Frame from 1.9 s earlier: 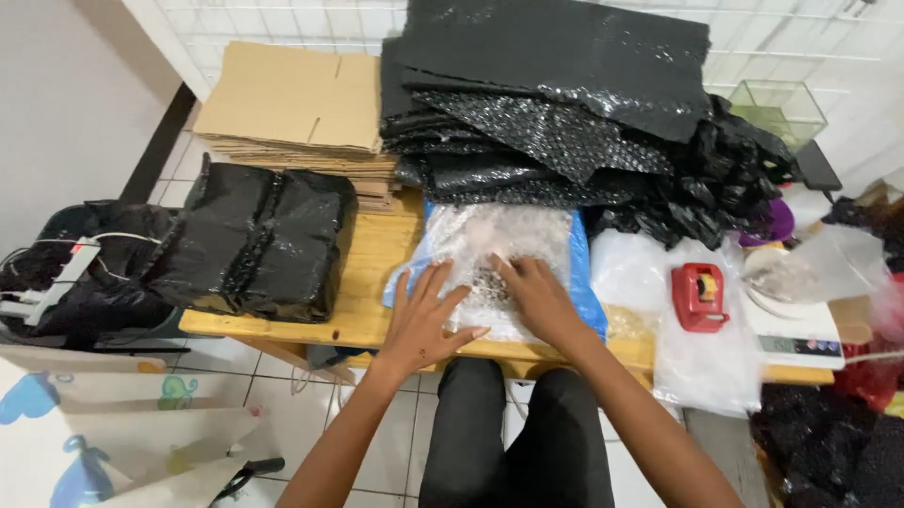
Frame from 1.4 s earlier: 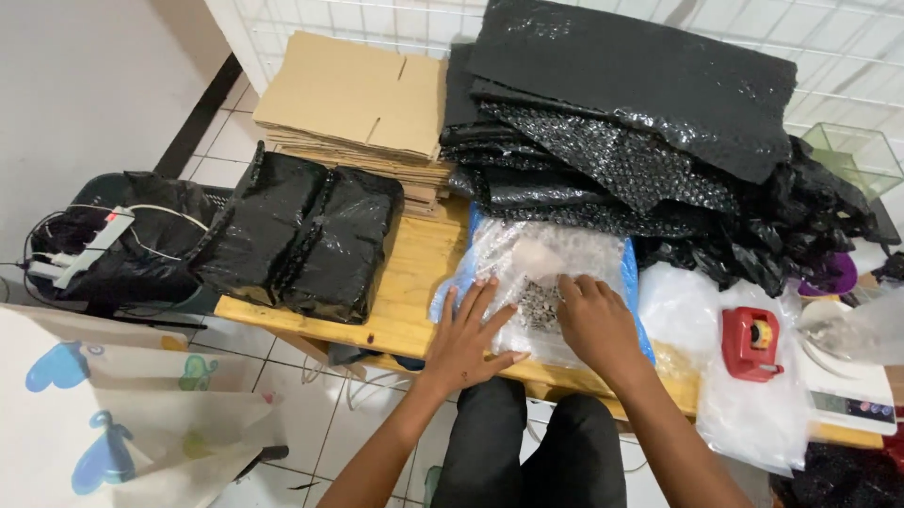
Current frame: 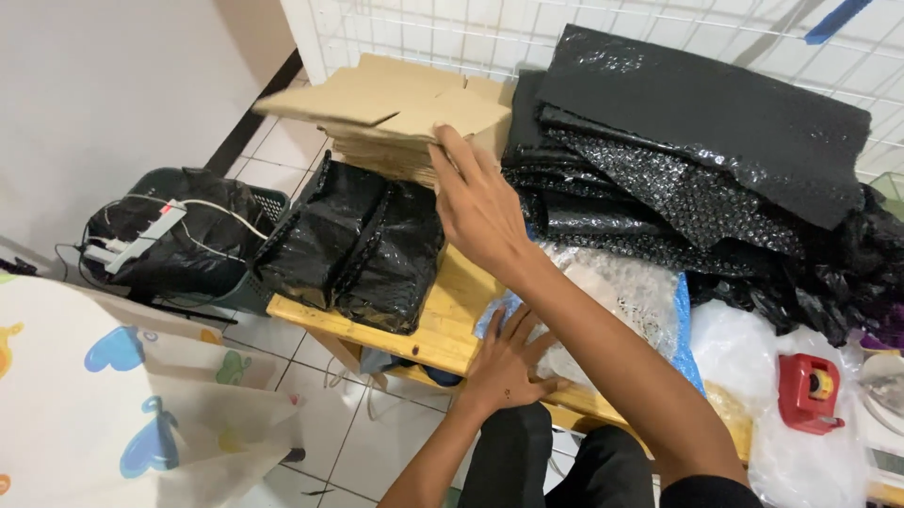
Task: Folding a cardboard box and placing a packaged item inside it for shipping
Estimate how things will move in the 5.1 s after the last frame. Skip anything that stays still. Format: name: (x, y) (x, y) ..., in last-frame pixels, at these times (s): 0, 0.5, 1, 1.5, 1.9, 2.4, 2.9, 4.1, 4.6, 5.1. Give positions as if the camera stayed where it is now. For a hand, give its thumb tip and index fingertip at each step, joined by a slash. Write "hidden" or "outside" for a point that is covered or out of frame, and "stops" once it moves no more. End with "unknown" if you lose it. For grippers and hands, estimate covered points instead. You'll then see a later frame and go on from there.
brown cardboard box: (379, 107) (468, 270) (748, 459) (676, 434) (682, 444) (690, 423) (702, 440) (737, 436) (691, 392) (685, 382)
left hand: (567, 384)/(563, 327) (567, 378)/(562, 330) (581, 395)/(560, 327) (579, 383)/(568, 342) (759, 419)/(713, 331) (729, 384)/(738, 347) (737, 416)/(743, 393) (765, 390)/(742, 318) (671, 340)/(716, 288) (666, 344)/(685, 324)
right hand: (449, 180)/(433, 146) (573, 280)/(567, 267) (858, 336)/outside (733, 305)/(770, 311) (725, 303)/(742, 294) (755, 325)/(781, 277) (769, 416)/(791, 345) (891, 488)/outside (782, 434)/(784, 370) (793, 421)/(787, 352)

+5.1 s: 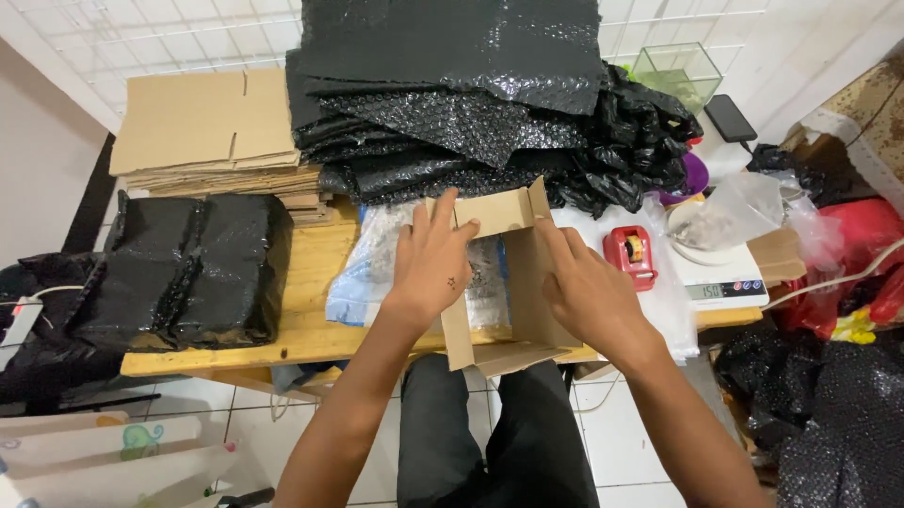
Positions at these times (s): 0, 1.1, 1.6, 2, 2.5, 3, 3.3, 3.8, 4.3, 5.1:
left hand: (457, 254)/(471, 231) (509, 207)/(511, 189) (492, 202)/(505, 187) (490, 227)/(519, 215) (487, 244)/(514, 179) (504, 284)/(512, 273) (543, 414)/(530, 371) (543, 407)/(509, 394) (497, 363)/(479, 380) (499, 315)/(467, 279)
right hand: (560, 278)/(542, 223) (556, 280)/(545, 231) (525, 294)/(507, 246) (515, 293)/(510, 249) (508, 292)/(518, 246) (512, 292)/(520, 247) (520, 293)/(523, 246) (534, 289)/(528, 244) (543, 280)/(532, 237) (526, 272)/(516, 239)

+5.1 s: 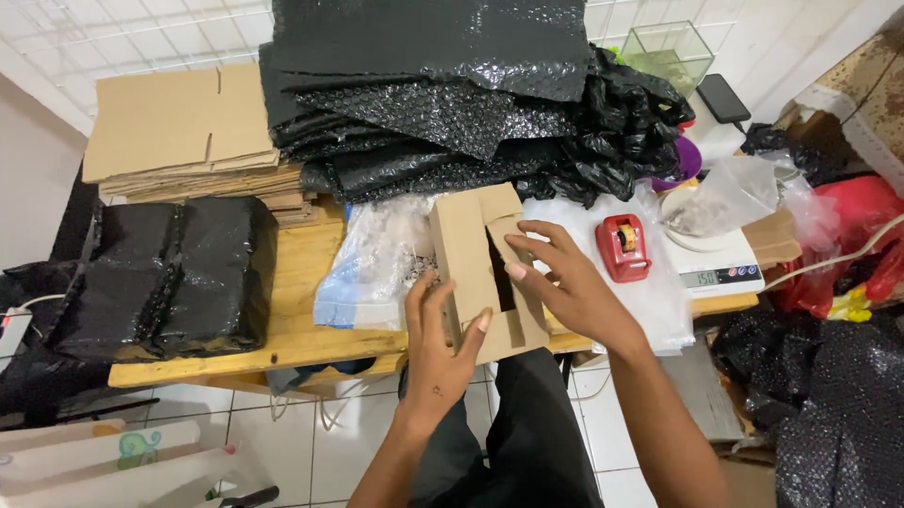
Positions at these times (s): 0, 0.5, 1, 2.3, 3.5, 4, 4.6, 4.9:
brown cardboard box: (489, 274) (483, 276) (485, 282) (481, 263) (482, 296) (488, 298) (490, 289) (491, 288)
left hand: (488, 314)/(454, 278) (485, 304)/(440, 262) (501, 320)/(456, 263) (442, 346)/(418, 274) (436, 352)/(432, 317) (500, 389)/(456, 310) (497, 372)/(461, 317) (499, 373)/(461, 316)
right hand: (514, 268)/(504, 234) (492, 276)/(512, 222) (494, 246)/(516, 206) (546, 325)/(539, 316) (553, 320)/(561, 284) (506, 317)/(523, 265) (512, 302)/(495, 265) (500, 270)/(504, 251)

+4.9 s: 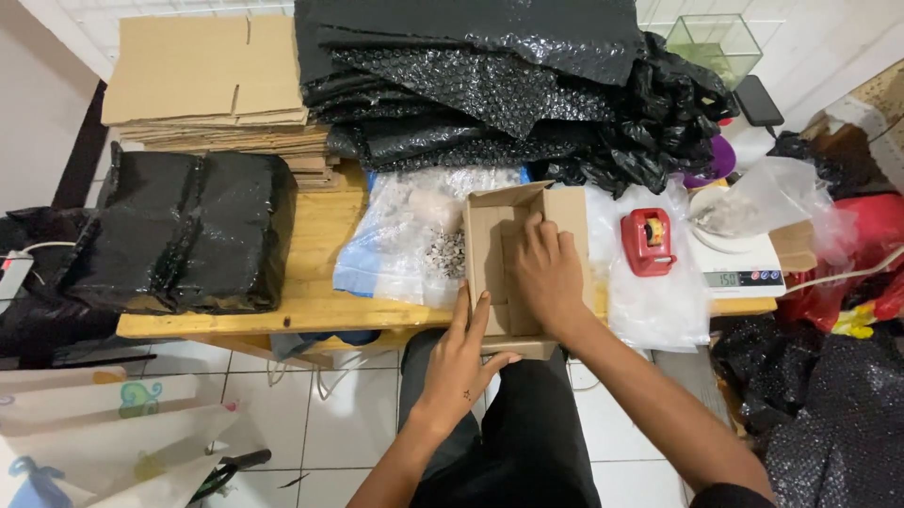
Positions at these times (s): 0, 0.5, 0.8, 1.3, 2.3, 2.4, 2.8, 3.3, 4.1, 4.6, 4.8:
left hand: (519, 354)/(484, 294) (519, 353)/(487, 294) (522, 355)/(491, 296) (521, 357)/(494, 303) (481, 223)/(463, 207) (482, 225)/(454, 209) (477, 226)/(452, 214) (477, 227)/(460, 217) (483, 236)/(480, 238) (478, 246)/(473, 241) (477, 240)/(471, 242)
right hand: (527, 251)/(533, 232) (504, 250)/(499, 222) (504, 247)/(503, 224) (508, 212)/(510, 176) (502, 207)/(504, 196) (503, 204)/(506, 197) (504, 207)/(504, 192) stops

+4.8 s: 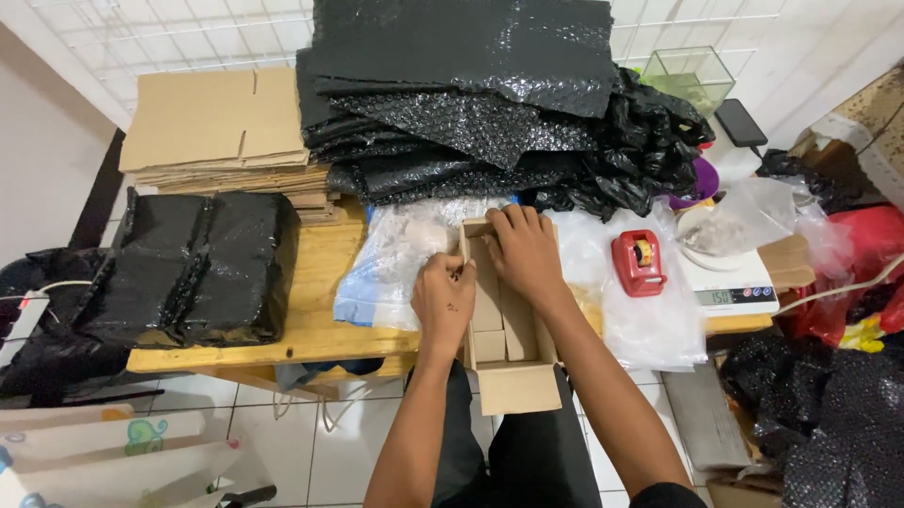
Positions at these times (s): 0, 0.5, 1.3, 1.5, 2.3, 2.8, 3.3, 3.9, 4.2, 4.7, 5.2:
left hand: (468, 266)/(463, 268) (464, 243)/(462, 254) (464, 235)/(463, 252) (476, 255)/(464, 253) (476, 337)/(463, 341) (475, 336)/(467, 342) (476, 335)/(469, 341) (480, 333)/(468, 295) (491, 328)/(475, 296) (478, 331)/(472, 298) (471, 349)/(462, 294)
right hand: (490, 239)/(490, 219) (489, 241)/(490, 219) (497, 233)/(491, 215) (503, 231)/(492, 216) (496, 231)/(495, 210) (496, 231)/(494, 212) (529, 221)/(523, 198) (530, 248)/(546, 242) (531, 254)/(542, 252) (534, 255)/(538, 239) (528, 287)/(549, 236)

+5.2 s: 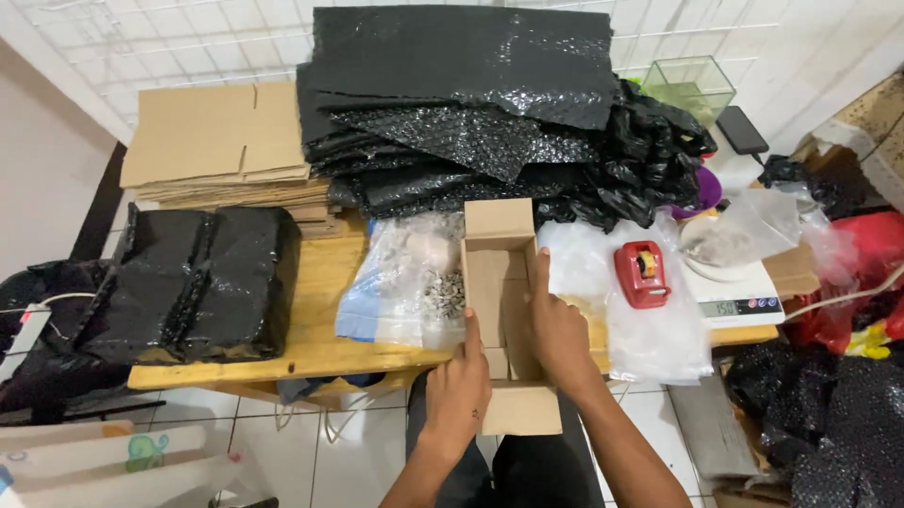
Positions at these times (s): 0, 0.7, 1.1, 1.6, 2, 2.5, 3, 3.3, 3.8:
left hand: (474, 366)/(463, 312) (480, 359)/(459, 311) (472, 372)/(456, 313) (477, 373)/(459, 316) (521, 391)/(501, 345) (523, 393)/(504, 392) (510, 388)/(505, 387) (516, 389)/(511, 390) (522, 393)/(511, 392)
right hand: (529, 303)/(548, 252) (528, 333)/(552, 283) (535, 340)/(554, 285) (537, 334)/(552, 281) (526, 296)/(540, 257) (497, 245)/(495, 232) (502, 243)/(502, 233) stops

